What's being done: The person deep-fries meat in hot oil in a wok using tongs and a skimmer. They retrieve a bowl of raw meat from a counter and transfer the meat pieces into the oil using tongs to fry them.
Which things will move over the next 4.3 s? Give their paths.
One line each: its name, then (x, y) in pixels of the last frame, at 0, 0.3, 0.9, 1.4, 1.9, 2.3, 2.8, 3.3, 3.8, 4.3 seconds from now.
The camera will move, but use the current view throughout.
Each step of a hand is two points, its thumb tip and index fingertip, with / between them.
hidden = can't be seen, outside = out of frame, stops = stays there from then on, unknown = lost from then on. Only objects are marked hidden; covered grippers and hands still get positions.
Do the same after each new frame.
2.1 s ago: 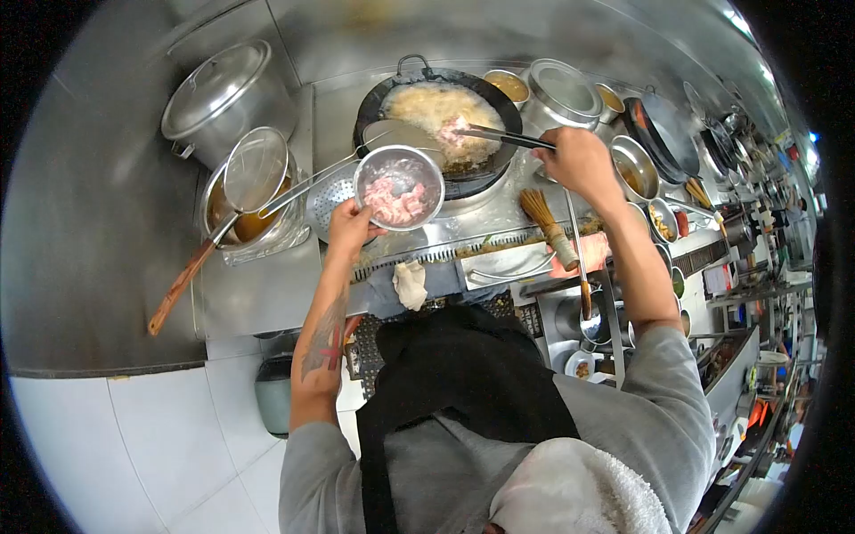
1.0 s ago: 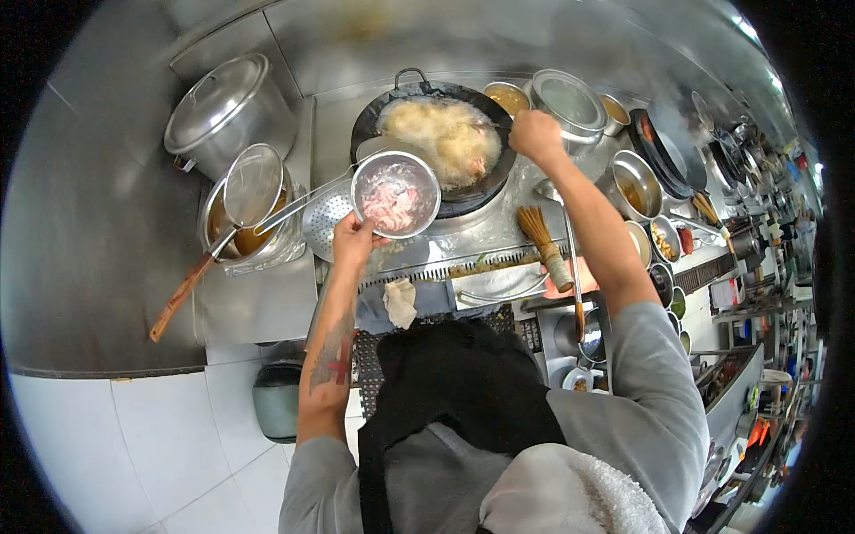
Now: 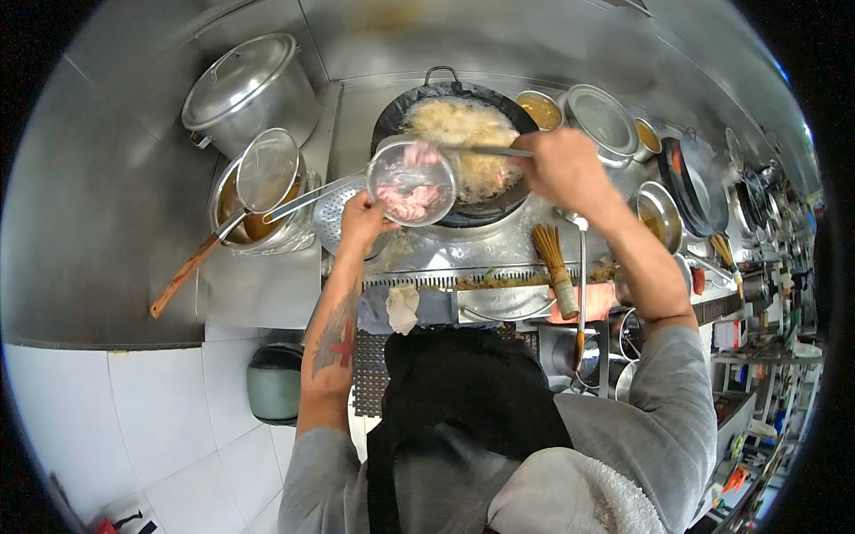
steel mixing bowl: (412, 183) (389, 192) (422, 172) (389, 198) (405, 188) (407, 197) (398, 186) (377, 211) (364, 205) (407, 159)
metal tongs: (484, 150) (479, 101) (458, 199) (496, 194) (472, 208) (528, 175) (488, 180) (454, 124) (436, 101) (476, 183)
meat pieces: (407, 199) (387, 208) (415, 180) (393, 208) (407, 197) (411, 213) (402, 200) (380, 232) (371, 225) (408, 177)
left hand: (384, 200)/(390, 198) (363, 212)/(366, 213) (389, 193)/(398, 191) (365, 216)/(366, 218) (371, 215)/(379, 214) (381, 217)/(385, 219) (369, 210)/(374, 214) (354, 236)/(359, 237) (341, 234)/(347, 235) (374, 186)/(382, 187)
right hand: (516, 168)/(527, 160) (495, 98)/(496, 98) (493, 215)/(501, 200) (519, 201)/(527, 197) (501, 224)/(517, 215) (553, 194)/(566, 191) (516, 199)/(533, 189) (481, 133)/(491, 129) (449, 116)/(468, 106) (508, 203)/(518, 187)

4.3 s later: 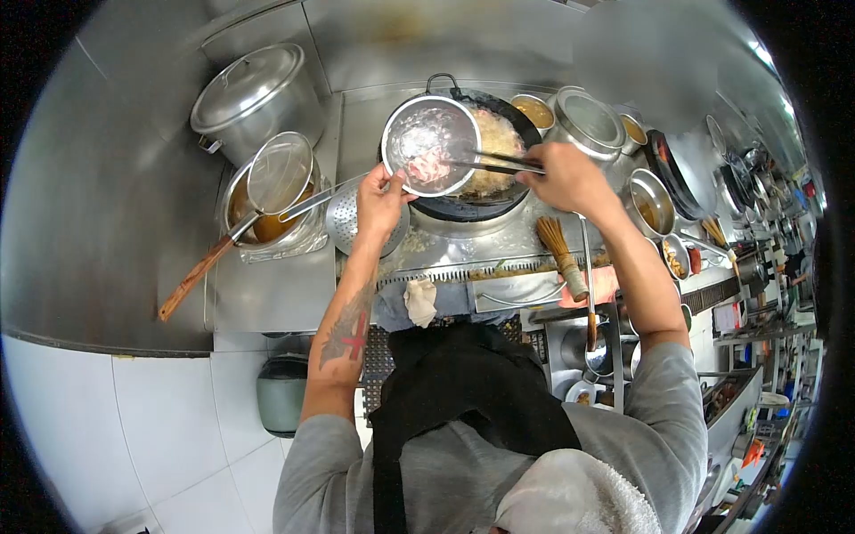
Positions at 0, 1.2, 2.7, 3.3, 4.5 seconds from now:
steel mixing bowl: (430, 146) (382, 183) (397, 213) (425, 199) (410, 224)
metal tongs: (497, 162) (470, 79) (547, 169) (571, 162) (617, 143)
meat pieces: (427, 167) (384, 213) (507, 169) (469, 142) (469, 142)
left hand: (401, 172)/(407, 173) (363, 211)/(367, 210) (374, 244)/(372, 244) (409, 229)/(405, 232) (397, 255)/(392, 252)
right hand: (527, 176)/(533, 163) (489, 90)/(500, 84) (564, 184)/(569, 184) (586, 179)/(588, 173) (625, 152)/(626, 153)

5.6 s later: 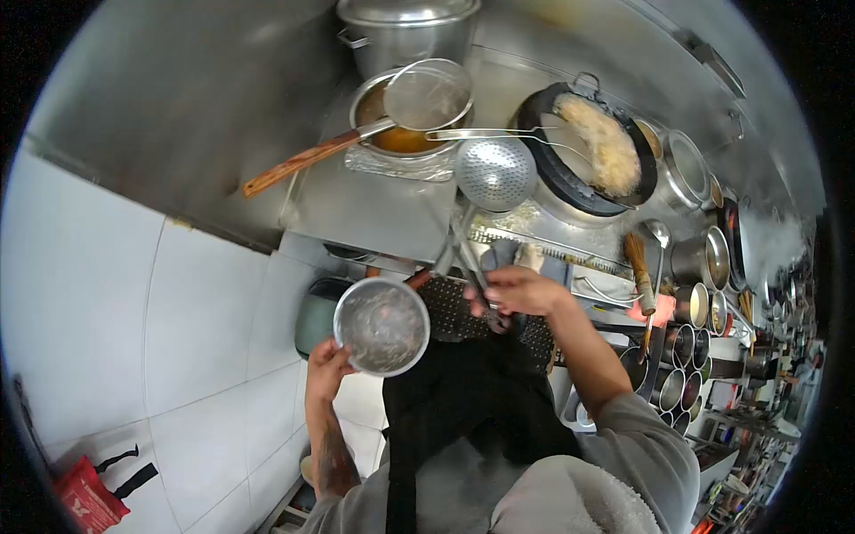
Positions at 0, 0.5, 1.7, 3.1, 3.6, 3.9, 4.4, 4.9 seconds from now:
steel mixing bowl: (382, 327) (269, 398) outside outside stops
metal tongs: (473, 274) (349, 205) hidden (352, 196) stops
wire-handled mesh skimmer: (532, 136) (532, 136) (532, 136) (532, 136) (532, 136) (532, 136) (539, 135) (576, 114)
blue-gray towel: hidden hidden (574, 440) (585, 308) hidden hidden hidden (562, 305)
left hand: (349, 348)/(351, 350) (289, 428)/(290, 432) outside (551, 321)/(533, 322) (485, 313)/(478, 322) (529, 246)/(518, 245) (507, 132)/(509, 125) (557, 96)/(556, 92)
right hand: (489, 294)/(471, 293) (337, 215)/(350, 219) (442, 523)/(448, 522) (557, 335)/(557, 341) (597, 304)/(588, 304) (606, 308)/(599, 304) (601, 358)/(600, 357) (643, 324)/(639, 330)

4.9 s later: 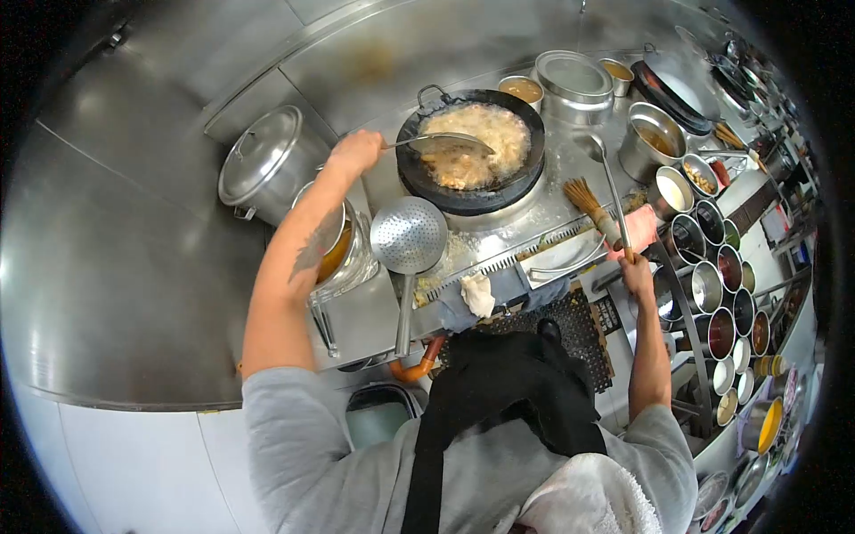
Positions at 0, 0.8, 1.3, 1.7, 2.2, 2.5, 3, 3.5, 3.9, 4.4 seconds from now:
wire-handled mesh skimmer: (422, 140) (430, 177) (430, 184) (428, 190) (425, 195) (429, 199) stops
long steel ladle with wooden grip: (615, 198) (543, 155) (521, 134) (486, 149) (471, 141) (487, 138) (530, 127) (609, 161) (617, 216) (641, 246)
left hand: (382, 152)/(382, 147) (398, 205)/(386, 218) (400, 226)/(400, 212) (402, 235)/(400, 221) (396, 249)/(393, 230) (392, 265)/(390, 239) (397, 260)/(391, 239) (383, 282)/(371, 267) (491, 332)/(489, 316) (493, 366)/(493, 350)
right hand: (622, 258)/(624, 266) (577, 209)/(582, 205) (555, 153)/(559, 155) (524, 169)/(531, 171) (519, 181)/(524, 180) (525, 171)/(532, 174) (554, 159)/(559, 166) (615, 211)/(621, 216) (637, 273)/(656, 257) (608, 440)/(615, 436)

